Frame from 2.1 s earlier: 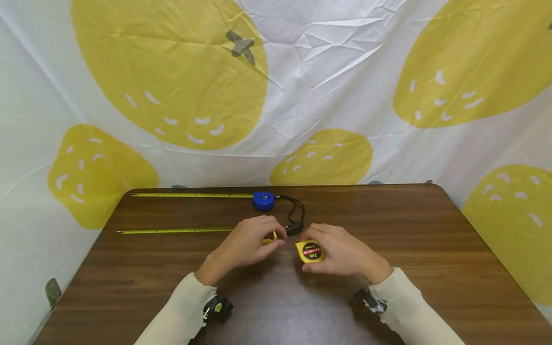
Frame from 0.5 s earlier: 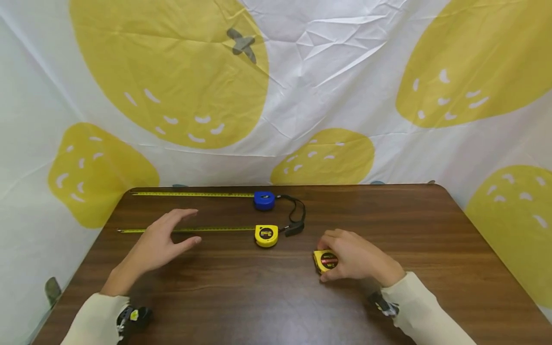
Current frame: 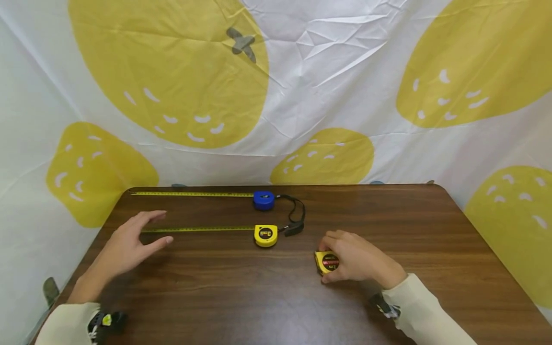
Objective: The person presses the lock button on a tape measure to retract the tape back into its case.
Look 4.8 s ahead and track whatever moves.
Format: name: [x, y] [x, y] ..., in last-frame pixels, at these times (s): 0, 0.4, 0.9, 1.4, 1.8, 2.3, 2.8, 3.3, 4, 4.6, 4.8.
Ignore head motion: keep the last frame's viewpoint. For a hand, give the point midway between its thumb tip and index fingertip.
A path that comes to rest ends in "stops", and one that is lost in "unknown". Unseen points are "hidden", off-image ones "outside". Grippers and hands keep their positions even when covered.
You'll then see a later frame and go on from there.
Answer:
yellow tape measure with black label and strap: [266, 235] [266, 235] [266, 235] [266, 235] [266, 235] [265, 234] [264, 235] [263, 235] [273, 229] [293, 225] [301, 223]
left hand: [178, 222] [166, 224] [151, 222] [141, 222] [141, 225] [141, 226] [141, 229] [140, 230] [143, 230] [156, 227] [163, 225]
right hand: [322, 262] [322, 261] [302, 236] [277, 229] [266, 229] [265, 232] [264, 234] [264, 235] [273, 229] [290, 224] [298, 223]

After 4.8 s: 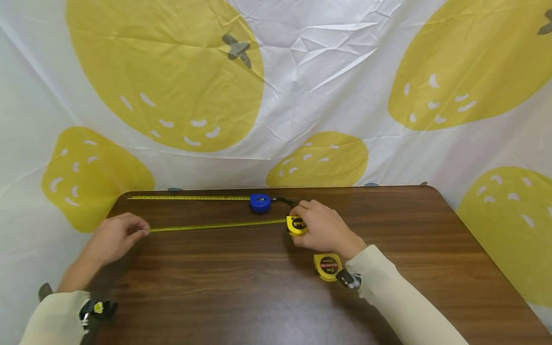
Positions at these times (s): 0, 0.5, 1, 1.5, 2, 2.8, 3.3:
yellow tape measure with black label and strap: [297, 225] [315, 221] [332, 219] [347, 213] [361, 209] [377, 206] [382, 203]
left hand: [159, 229] [173, 223] [188, 219] [200, 212] [211, 207] [218, 201] [220, 198]
right hand: [294, 224] [311, 220] [327, 218] [341, 213] [352, 208] [364, 207] [367, 204]

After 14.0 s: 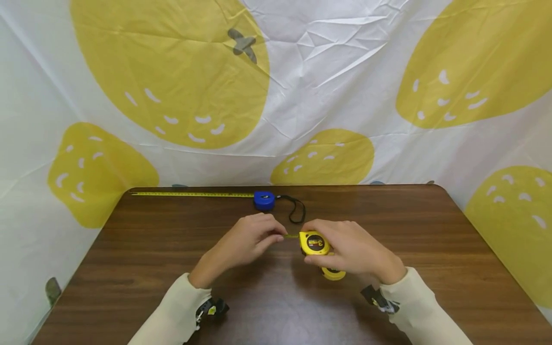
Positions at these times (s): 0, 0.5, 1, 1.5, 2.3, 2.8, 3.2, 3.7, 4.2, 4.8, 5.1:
yellow tape measure with black label and strap: [315, 243] [310, 247] [308, 248] [307, 249] [306, 248] [307, 249] [306, 248] [303, 249] [299, 255] [296, 263] [294, 264]
left hand: [287, 233] [291, 236] [292, 237] [292, 237] [292, 238] [292, 238] [292, 238] [291, 240] [288, 245] [281, 243] [279, 241]
right hand: [305, 241] [300, 244] [299, 246] [298, 246] [297, 247] [298, 246] [297, 245] [296, 248] [293, 252] [292, 262] [291, 264]

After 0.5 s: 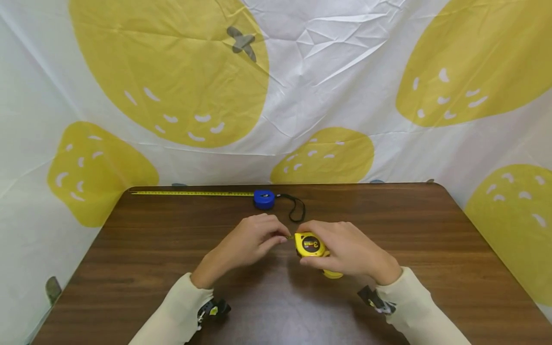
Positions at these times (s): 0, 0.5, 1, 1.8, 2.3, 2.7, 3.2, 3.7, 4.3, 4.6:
yellow tape measure with black label and strap: [310, 245] [308, 247] [307, 247] [306, 247] [306, 247] [305, 247] [303, 248] [299, 254] [296, 262] [294, 263]
left hand: [291, 234] [292, 236] [292, 236] [292, 237] [292, 237] [292, 237] [291, 239] [288, 243] [281, 242] [279, 240]
right hand: [300, 242] [298, 244] [298, 245] [297, 245] [297, 245] [297, 244] [296, 247] [293, 251] [292, 260] [291, 263]

